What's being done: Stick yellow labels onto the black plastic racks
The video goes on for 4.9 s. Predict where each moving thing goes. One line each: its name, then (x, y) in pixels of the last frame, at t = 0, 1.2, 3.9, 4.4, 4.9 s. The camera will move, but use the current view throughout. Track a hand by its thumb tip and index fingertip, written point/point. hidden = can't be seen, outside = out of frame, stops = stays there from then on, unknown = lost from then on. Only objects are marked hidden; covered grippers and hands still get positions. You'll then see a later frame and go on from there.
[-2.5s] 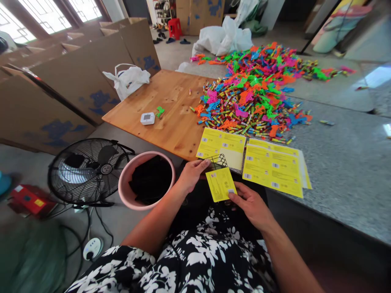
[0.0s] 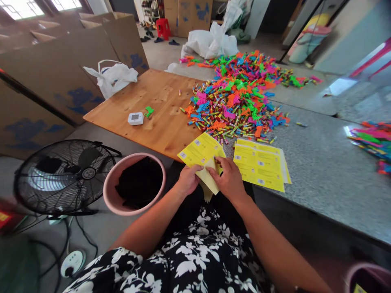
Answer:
partly used yellow label sheet: (203, 159) (203, 164) (196, 149) stops
yellow label: (215, 155) (212, 159) hidden (186, 180) (188, 173)
black plastic rack: hidden hidden hidden (163, 178) (187, 180)
yellow label: (190, 156) (190, 159) (180, 147) stops
yellow label: (203, 142) (203, 146) (193, 137) stops
left hand: (204, 168)/(205, 155) (205, 165)/(208, 159) (135, 193)/(131, 192) (149, 167)/(160, 161) (171, 148)/(190, 154)

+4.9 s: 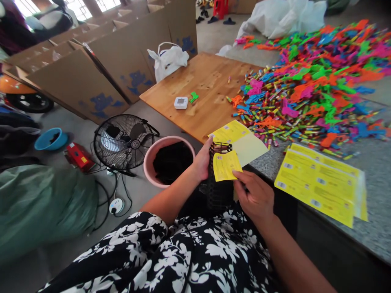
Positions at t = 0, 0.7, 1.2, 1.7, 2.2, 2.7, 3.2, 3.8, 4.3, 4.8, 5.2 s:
partly used yellow label sheet: (239, 144) (239, 144) (239, 144) (239, 144) (239, 144) (239, 144) (239, 144) (239, 144) (239, 144) (239, 144) (230, 143)
yellow label: (227, 165) (225, 166) (224, 169) (224, 168) (221, 166) (223, 171) (230, 178) (239, 179) hidden hidden hidden
black plastic rack: (221, 173) (222, 174) (221, 175) (220, 173) (219, 172) (222, 175) (230, 180) (239, 182) hidden hidden hidden
left hand: (213, 136)/(231, 146) (212, 139)/(232, 147) (213, 138)/(232, 147) (212, 137)/(232, 146) (209, 136)/(231, 145) (214, 137)/(235, 148) (224, 143)/(242, 152) (236, 151)/(247, 159) (176, 154)/(175, 151) (224, 153)/(215, 165) (219, 154)/(218, 159)
right hand: (236, 180)/(231, 172) (233, 180)/(229, 174) (230, 181)/(226, 176) (229, 182)/(221, 175) (234, 180)/(236, 177) (231, 182)/(226, 182) (242, 164)/(229, 170) (243, 178)/(230, 176) unknown

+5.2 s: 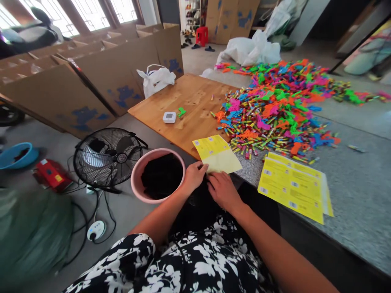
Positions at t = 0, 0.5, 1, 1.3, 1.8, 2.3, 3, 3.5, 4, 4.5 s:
partly used yellow label sheet: (217, 155) (210, 181) (215, 190) (212, 167) (201, 140) stops
yellow label: (204, 148) (209, 162) (223, 171) (248, 153) (256, 171) (224, 176) (223, 172) (224, 165) (215, 166) (212, 168)
black plastic rack: hidden hidden hidden hidden hidden hidden (161, 169) (209, 173) stops
yellow label: (218, 143) (221, 153) (224, 163) (226, 171) (205, 132) stops
left hand: (208, 165)/(207, 170) (207, 174)/(209, 176) (202, 181)/(214, 176) (193, 160)/(198, 154) (164, 152)/(165, 149) (162, 183)/(162, 179) (145, 158)/(152, 155) (186, 153)/(197, 147) stops
right hand: (210, 184)/(206, 178) (207, 169)/(207, 161) (221, 163)/(218, 165) (264, 150)/(267, 160) (262, 170)/(262, 172) (236, 186)/(235, 181) (235, 182)/(234, 178) (229, 183)/(229, 176) (219, 183)/(218, 176) (217, 185)/(215, 178)

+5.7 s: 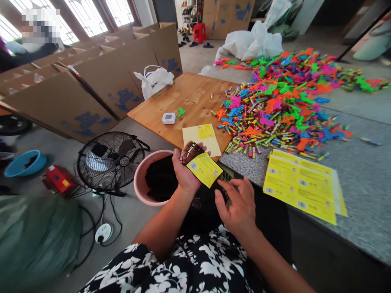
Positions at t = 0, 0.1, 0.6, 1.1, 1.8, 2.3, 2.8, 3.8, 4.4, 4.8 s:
partly used yellow label sheet: (201, 139) (201, 139) (201, 139) (201, 139) (201, 139) (200, 141) (198, 163) (206, 185) (208, 180) (202, 186)
yellow label: (205, 169) (206, 170) (212, 185) (235, 196) hidden hidden hidden hidden hidden hidden
black plastic rack: (209, 170) (208, 171) (213, 186) (235, 197) hidden hidden hidden hidden hidden hidden
yellow label: (206, 131) (206, 131) (206, 131) (206, 131) (206, 131) (205, 131) (209, 153) (221, 171) (212, 166) (209, 168)
black plastic rack: hidden hidden hidden hidden hidden (152, 177) (167, 181) (175, 200) (183, 199) (184, 200)
left hand: (178, 149)/(192, 143) (181, 148)/(195, 143) (200, 150)/(216, 156) (213, 158)/(227, 159) (163, 185)/(163, 179) (150, 170)/(149, 163) (174, 156)/(186, 164) (189, 172)/(193, 178) (188, 182)/(190, 182) (189, 180)/(192, 182)
right hand: (215, 193)/(216, 179) (204, 198)/(208, 177) (217, 180)/(224, 167) (241, 202)/(236, 199) unknown

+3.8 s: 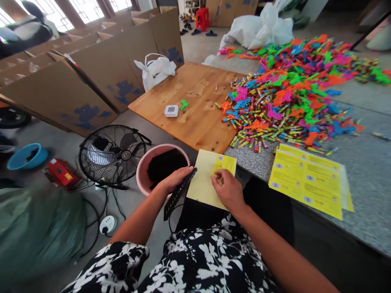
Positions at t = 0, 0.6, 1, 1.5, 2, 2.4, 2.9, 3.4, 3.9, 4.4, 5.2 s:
partly used yellow label sheet: (211, 179) (214, 174) (207, 180) (208, 181) (211, 182) (214, 184) (229, 192) stops
yellow label: (225, 165) (218, 160) (214, 162) (213, 163) (214, 163) (216, 163) (282, 153) (274, 168) (260, 158) (236, 155) (230, 157)
black plastic rack: (179, 194) (188, 193) (188, 194) (188, 194) (187, 195) (188, 196) (198, 194) (207, 172) (211, 171) (196, 177) (218, 169)
left hand: (193, 166)/(197, 172) (193, 176)/(194, 176) (194, 174)/(195, 176) (192, 175)/(194, 176) (192, 175)/(194, 177) (195, 177)/(196, 179) (219, 183)/(213, 186) (201, 143)/(204, 149) (201, 149)/(203, 151) (192, 145)/(205, 146) (201, 148)/(209, 147)
right hand: (213, 177)/(215, 176) (202, 187)/(200, 177) (203, 179)/(209, 173) (203, 179)/(209, 177) (213, 175)/(214, 175) (217, 173)/(218, 177) (302, 159)/(305, 165) (286, 171)/(282, 174) (272, 164)/(271, 169) (249, 175)/(249, 173) (240, 173)/(239, 172)

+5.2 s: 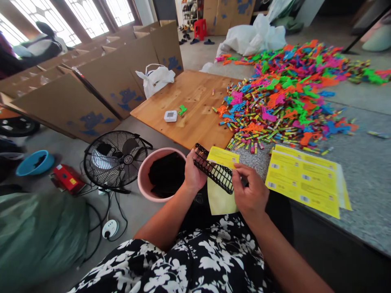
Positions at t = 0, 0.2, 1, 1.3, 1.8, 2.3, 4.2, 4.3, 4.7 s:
yellow label: (223, 158) (218, 156) (218, 157) (218, 158) (215, 161) (212, 164) outside stops
full yellow label sheet: (302, 181) (302, 181) (302, 181) (302, 181) (302, 181) (302, 181) (299, 179) (296, 177) (284, 179)
left hand: (198, 150)/(206, 149) (187, 148)/(207, 147) (187, 149)/(208, 146) (188, 149)/(207, 147) (187, 150)/(206, 146) (186, 148)/(207, 145) (253, 189)/(250, 183) (250, 188)/(246, 187) (268, 174)/(258, 174)
right hand: (235, 173)/(234, 172) (228, 172)/(228, 170) (226, 174)/(227, 171) (224, 175)/(225, 173) (220, 178)/(219, 176) (215, 180)/(217, 176) (290, 199)/(303, 185) (292, 195)/(292, 182) (283, 196)/(278, 192)

